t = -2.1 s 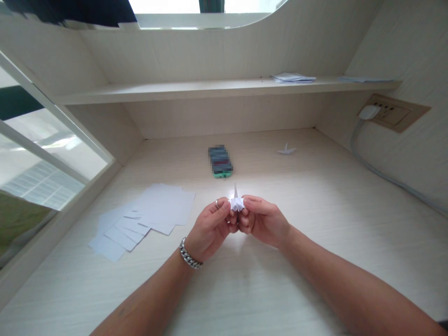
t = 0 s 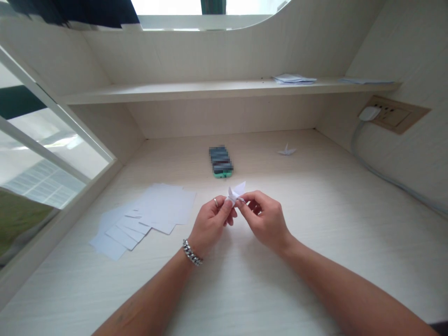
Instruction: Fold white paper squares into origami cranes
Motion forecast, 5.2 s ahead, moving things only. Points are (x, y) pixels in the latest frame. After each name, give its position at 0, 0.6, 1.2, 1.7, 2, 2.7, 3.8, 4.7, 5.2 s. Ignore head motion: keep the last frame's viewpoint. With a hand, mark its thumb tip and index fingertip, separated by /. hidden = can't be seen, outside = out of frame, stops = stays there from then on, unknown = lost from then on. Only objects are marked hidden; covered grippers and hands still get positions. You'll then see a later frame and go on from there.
white origami crane: (235, 194) (238, 194) (238, 195) (242, 193) (241, 194) (234, 199) stops
left hand: (235, 200)/(236, 215) (236, 202)/(232, 214) (231, 204)/(228, 219) (224, 200)/(225, 218) (232, 204)/(229, 211) (228, 198)/(227, 195) (230, 200)/(227, 202) (226, 198)/(223, 200) (227, 196)/(225, 197)
right hand: (238, 204)/(238, 205) (243, 199)/(247, 206) (241, 200)/(246, 208) (245, 196)/(248, 203) (245, 196)/(248, 203) (240, 201)/(240, 206) stops

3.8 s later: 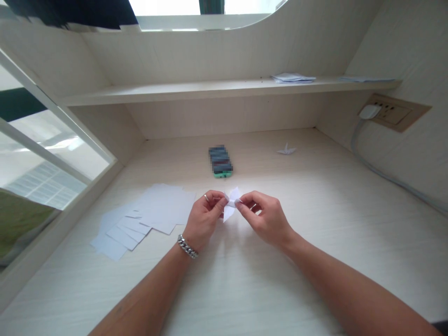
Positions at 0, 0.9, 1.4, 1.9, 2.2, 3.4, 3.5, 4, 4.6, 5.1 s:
white origami crane: (232, 203) (231, 201) (232, 199) (281, 169) (297, 163) (291, 153) (291, 153) (292, 154) (296, 156) (296, 156)
left hand: (229, 199)/(227, 202) (225, 198)/(223, 200) (226, 196)/(225, 197) (232, 204)/(230, 204) (234, 207)/(232, 207) (235, 211)/(235, 213) (236, 211)/(236, 213) (236, 211)/(236, 214) (225, 212)/(226, 215) (163, 215)/(154, 214)
right hand: (239, 205)/(239, 207) (240, 204)/(240, 206) (240, 204)/(240, 205) (285, 171)/(283, 174) (300, 166)/(300, 168) (294, 157)/(294, 158) (293, 157)/(294, 158) (294, 159)/(294, 158) (266, 195)/(261, 196) (251, 207)/(247, 209)

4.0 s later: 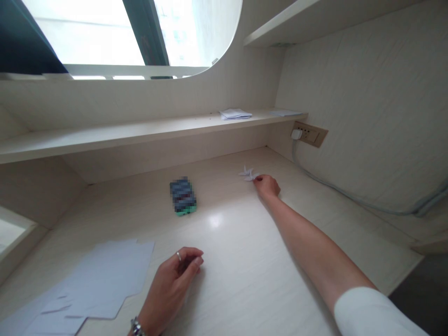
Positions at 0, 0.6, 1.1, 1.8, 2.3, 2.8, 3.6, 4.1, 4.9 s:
white paper square: (125, 268) (125, 268) (125, 268) (132, 264) (202, 258) (210, 259) (214, 259) (213, 268) (211, 285)
left hand: (203, 258)/(205, 259) (191, 262)/(192, 267) (110, 291)/(98, 292) (127, 275)/(116, 276) (188, 265)/(188, 270) (191, 267)/(191, 267) (187, 284)/(192, 267) (200, 294)/(210, 293) (195, 291)/(194, 292)
right hand: (256, 180)/(256, 179) (234, 226)/(230, 227) (221, 245)/(218, 246) (220, 248)/(218, 249) (214, 252)/(218, 256) (225, 253)/(231, 259) (228, 249)/(231, 255) (234, 254)/(229, 247) (229, 277)/(226, 273)

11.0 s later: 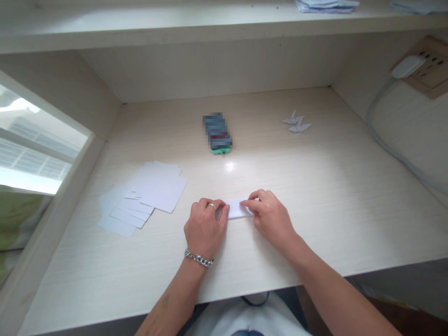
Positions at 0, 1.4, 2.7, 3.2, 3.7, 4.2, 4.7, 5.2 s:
white paper square: (237, 208) (238, 207) (243, 207) (239, 202) (236, 191) (235, 200) (233, 199) (236, 203)
left hand: (226, 207)/(224, 207) (236, 237)/(240, 220) (234, 221)/(234, 220) (229, 193)/(224, 185) (223, 185)/(224, 182) (224, 190)/(222, 192) (223, 187)/(221, 192) (227, 191)/(224, 190)
right hand: (258, 208)/(242, 207) (262, 229)/(258, 212) (253, 220)/(248, 216) (249, 190)/(250, 196) (245, 179)/(246, 186) (248, 185)/(244, 195) (245, 203)/(237, 198) (242, 200)/(242, 203)

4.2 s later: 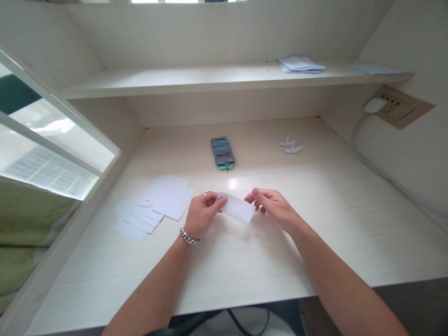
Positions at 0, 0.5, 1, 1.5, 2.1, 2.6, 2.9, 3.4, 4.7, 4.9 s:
white paper square: (237, 208) (235, 208) (237, 212) (239, 212) (236, 209) (240, 218) (233, 206) (237, 219) (231, 217) (231, 217)
left hand: (227, 199)/(225, 202) (226, 196)/(224, 202) (230, 200)/(227, 200) (239, 206)/(239, 207) (229, 198)/(227, 201) (232, 202)/(231, 207) (221, 196)/(220, 199) (232, 211)/(234, 214) (234, 208)/(234, 207) (234, 208)/(233, 207)
right hand: (248, 195)/(244, 205) (245, 210)/(238, 207) (242, 209)/(242, 212) (241, 200)/(245, 205) (243, 202)/(244, 207) (244, 209)/(243, 213) (253, 203)/(252, 206) (242, 205)/(244, 210) (242, 211)/(238, 209) (242, 210)/(240, 208)

